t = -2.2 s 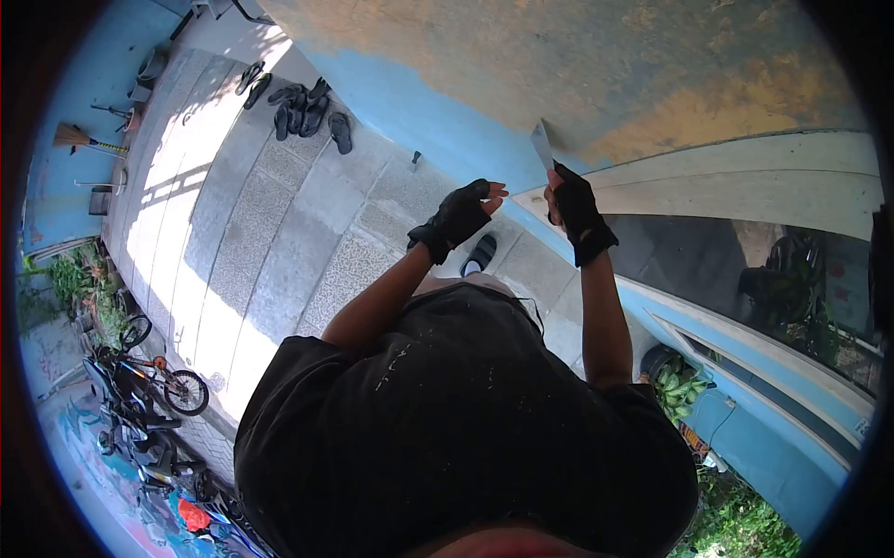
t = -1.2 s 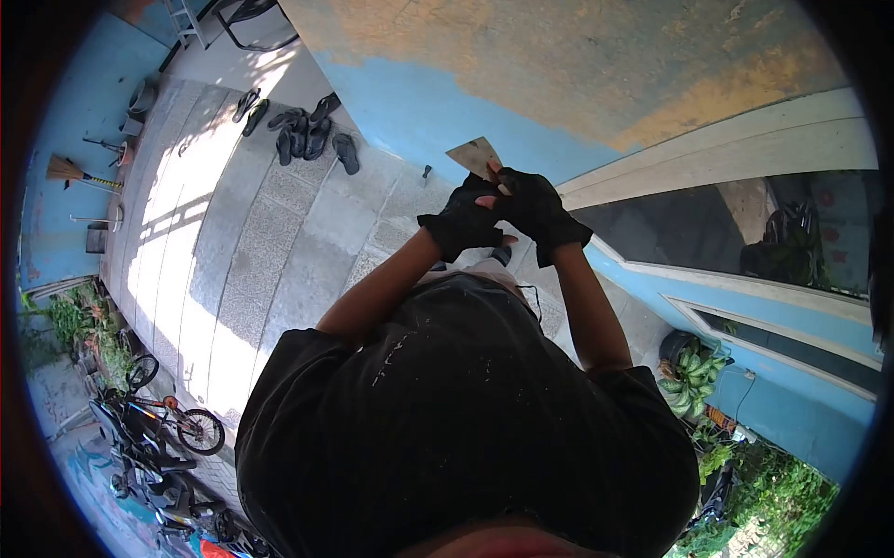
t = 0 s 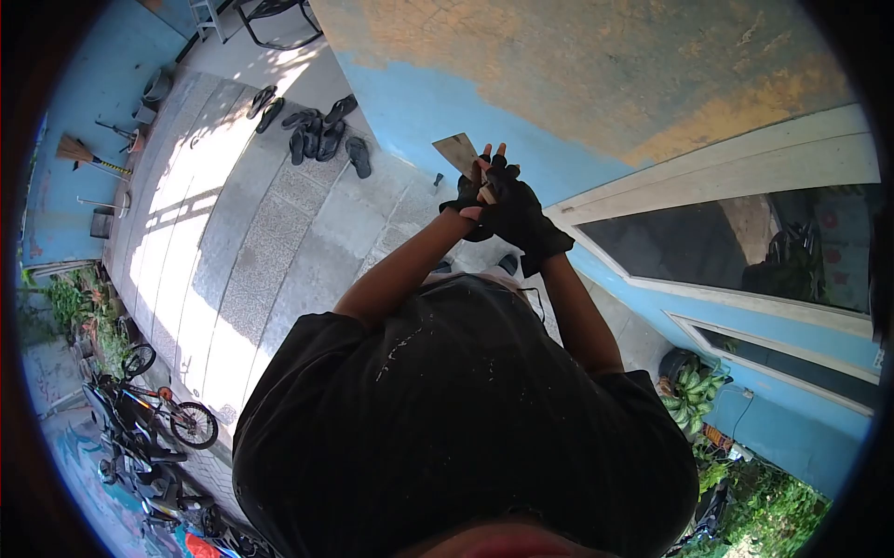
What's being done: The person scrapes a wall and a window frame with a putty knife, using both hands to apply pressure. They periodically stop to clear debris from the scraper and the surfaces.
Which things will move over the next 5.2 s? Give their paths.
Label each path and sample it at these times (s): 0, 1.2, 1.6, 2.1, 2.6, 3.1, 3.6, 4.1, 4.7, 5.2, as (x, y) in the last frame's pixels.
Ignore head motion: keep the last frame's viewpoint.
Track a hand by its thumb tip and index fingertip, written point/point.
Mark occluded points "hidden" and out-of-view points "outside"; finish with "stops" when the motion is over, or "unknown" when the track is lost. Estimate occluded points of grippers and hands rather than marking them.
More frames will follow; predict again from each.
metal putty knife with wooden handle: (464, 160) (446, 190) (390, 184) (394, 165) (518, 176) (603, 192) (621, 175) (625, 173) (619, 164) (619, 168)
left hand: (508, 197)/(514, 166) (501, 201)/(500, 188) (528, 219)/(529, 195) (542, 193)/(531, 165) (493, 142)/(516, 151) (588, 166)/(609, 185) (603, 164)/(623, 186) (613, 164)/(635, 178) (635, 187)/(618, 166) (611, 183)/(628, 190)
right hand: (468, 210)/(482, 159) (475, 224)/(478, 206) (423, 201)/(422, 180) (401, 197)/(407, 190) (502, 212)/(522, 183) (615, 200)/(603, 214) (630, 190)/(624, 201) (638, 188)/(630, 199) (628, 190)/(620, 196) (631, 187)/(619, 190)

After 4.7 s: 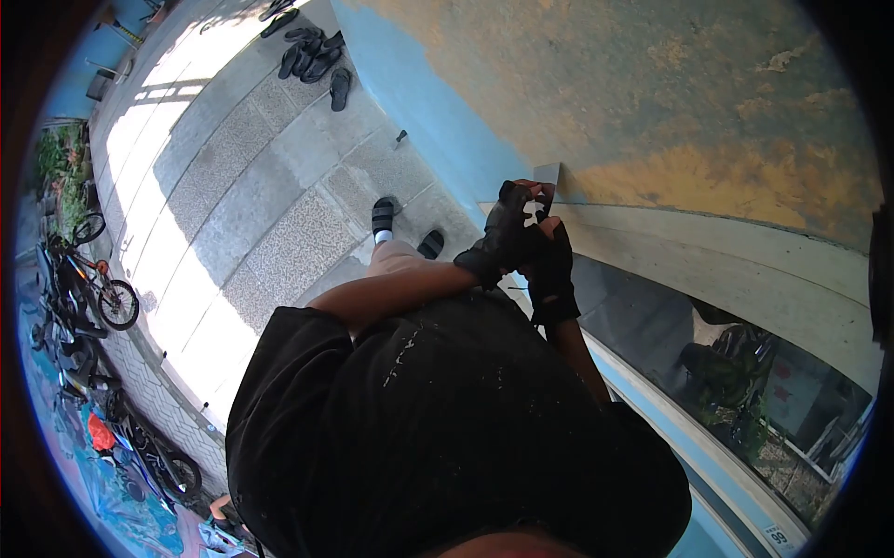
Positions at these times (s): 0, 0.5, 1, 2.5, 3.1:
metal putty knife with wooden handle: (545, 187) (545, 191) (527, 194) (553, 192) (538, 179)
left hand: (551, 221)/(539, 188) (531, 205)/(549, 220) (511, 204)/(533, 222) (554, 231)/(555, 212) (534, 198)/(534, 199)
right hand: (546, 221)/(535, 223) (544, 219)/(532, 217) (508, 225)/(528, 203) (554, 225)/(543, 223) (529, 217)/(527, 204)

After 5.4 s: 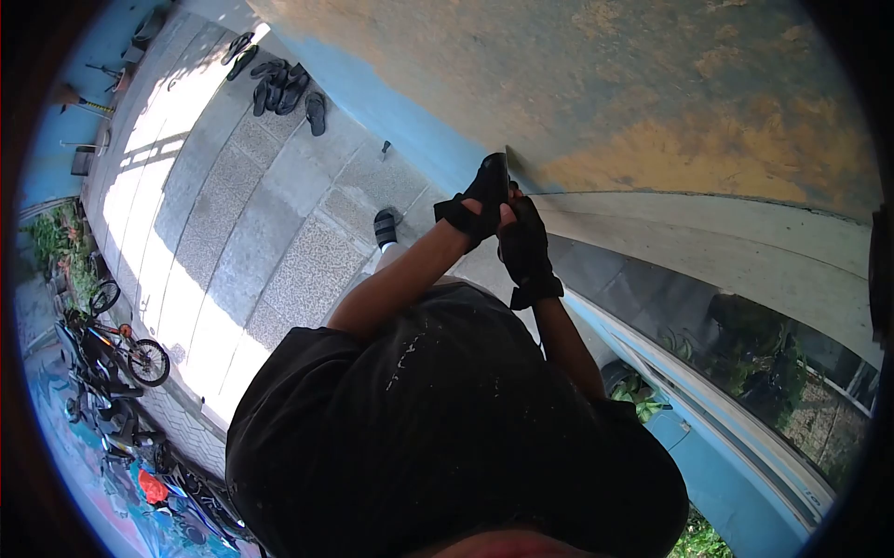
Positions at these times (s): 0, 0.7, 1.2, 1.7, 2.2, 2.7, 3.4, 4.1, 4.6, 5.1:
metal putty knife with wooden handle: (506, 170) (501, 164) (507, 200) (514, 172) (517, 175) (509, 169) (510, 170) (513, 170) (496, 162) (510, 176)
left hand: (506, 180)/(508, 181) (515, 185)/(512, 178) (476, 163)/(515, 189) (504, 175)/(536, 195) (503, 170)/(538, 191) (497, 167)/(536, 188) (498, 167)/(523, 193) (497, 165)/(524, 183) (495, 162)/(515, 190) (498, 174)/(512, 207)
right hand: (505, 209)/(503, 203) (503, 199)/(502, 198) (513, 220)/(507, 218) (522, 205)/(515, 196) (524, 207)/(515, 203) (517, 202)/(513, 195) (514, 206)/(509, 194) stops

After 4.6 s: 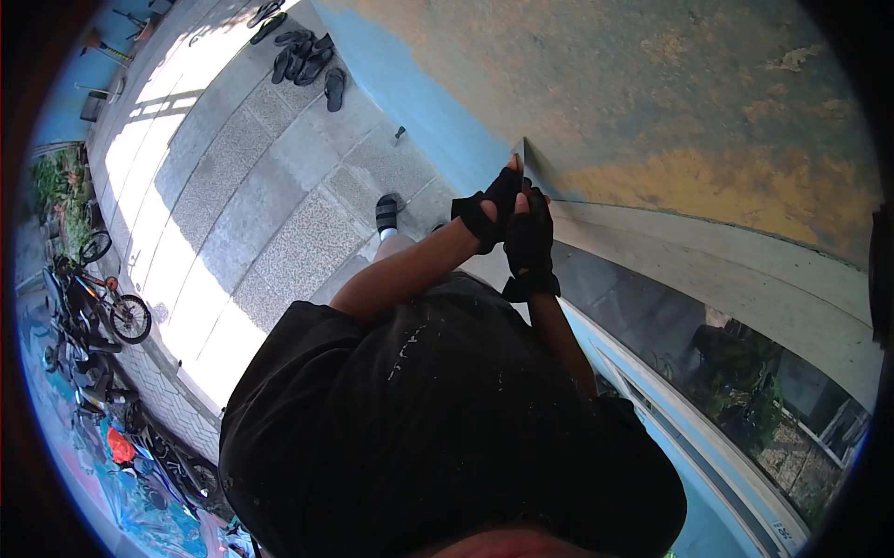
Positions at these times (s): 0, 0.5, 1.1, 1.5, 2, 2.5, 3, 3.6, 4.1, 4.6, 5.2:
metal putty knife with wooden handle: (521, 162) (533, 178) (540, 189) (544, 192) (555, 199) (557, 198) (532, 173) (520, 160) (533, 178) (525, 168) (536, 177)
left hand: (520, 162)/(535, 193) (521, 175)/(529, 209) (526, 174)/(553, 210) (528, 168)/(547, 204) (542, 179)/(551, 211) (544, 182)/(558, 213) (531, 176)/(543, 191) (514, 156)/(527, 176) (523, 164)/(531, 187) stops
right hand: (527, 201)/(523, 192) (527, 207)/(525, 202) (540, 218)/(534, 210) (538, 220)/(533, 212) (545, 229)/(537, 226) (553, 231)/(547, 222) (532, 209)/(532, 200) (519, 196)/(518, 190) (525, 204)/(525, 195) stops

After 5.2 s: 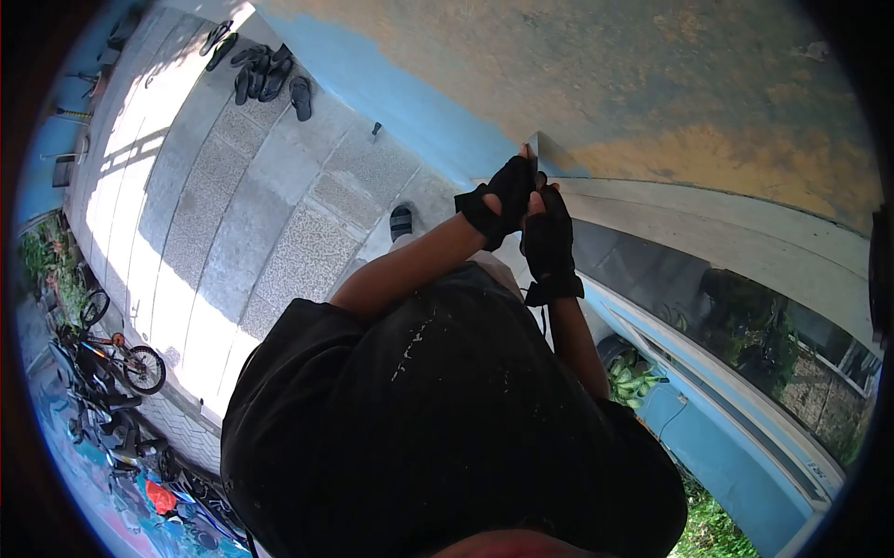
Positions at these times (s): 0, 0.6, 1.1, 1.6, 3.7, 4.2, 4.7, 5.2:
metal putty knife with wooden handle: (534, 158) (511, 139) (520, 150) (509, 140) (494, 162) (427, 121) (529, 171) (351, 59)
left hand: (519, 145)/(532, 168) (503, 132)/(518, 155) (510, 140)/(520, 165) (504, 132)/(516, 161) (452, 160)/(462, 160) (424, 136)/(428, 136) (391, 136)/(395, 133) (342, 154)/(349, 147)
right hand: (532, 190)/(529, 182) (518, 176)/(519, 167) (520, 185)/(517, 176) (514, 177)/(513, 168) (490, 194)/(498, 177) (429, 149)/(438, 136) (523, 209)/(528, 190) (353, 82)/(358, 75)

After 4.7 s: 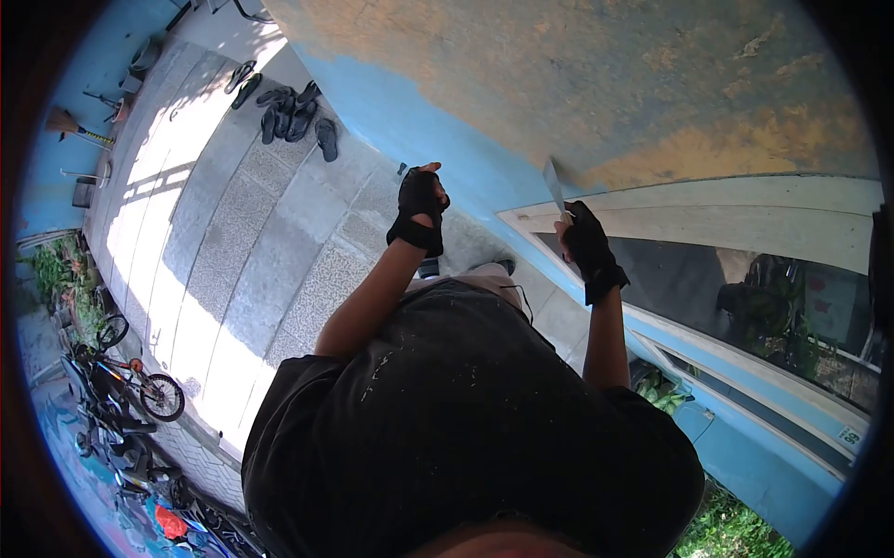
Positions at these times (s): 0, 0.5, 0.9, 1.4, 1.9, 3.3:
metal putty knife with wooden handle: (556, 191) (390, 98) (394, 150) (532, 188) (555, 184) (537, 166)
left hand: (434, 166)/(437, 164) (392, 181)/(396, 175) (400, 177)/(398, 173) (542, 214)/(526, 182) (548, 196)/(545, 189) (525, 159)/(539, 187)
right hand: (553, 224)/(556, 208) (393, 119)/(396, 113) (411, 174)/(409, 159) (525, 221)/(529, 210) (556, 214)/(546, 214) (546, 198)/(539, 198)

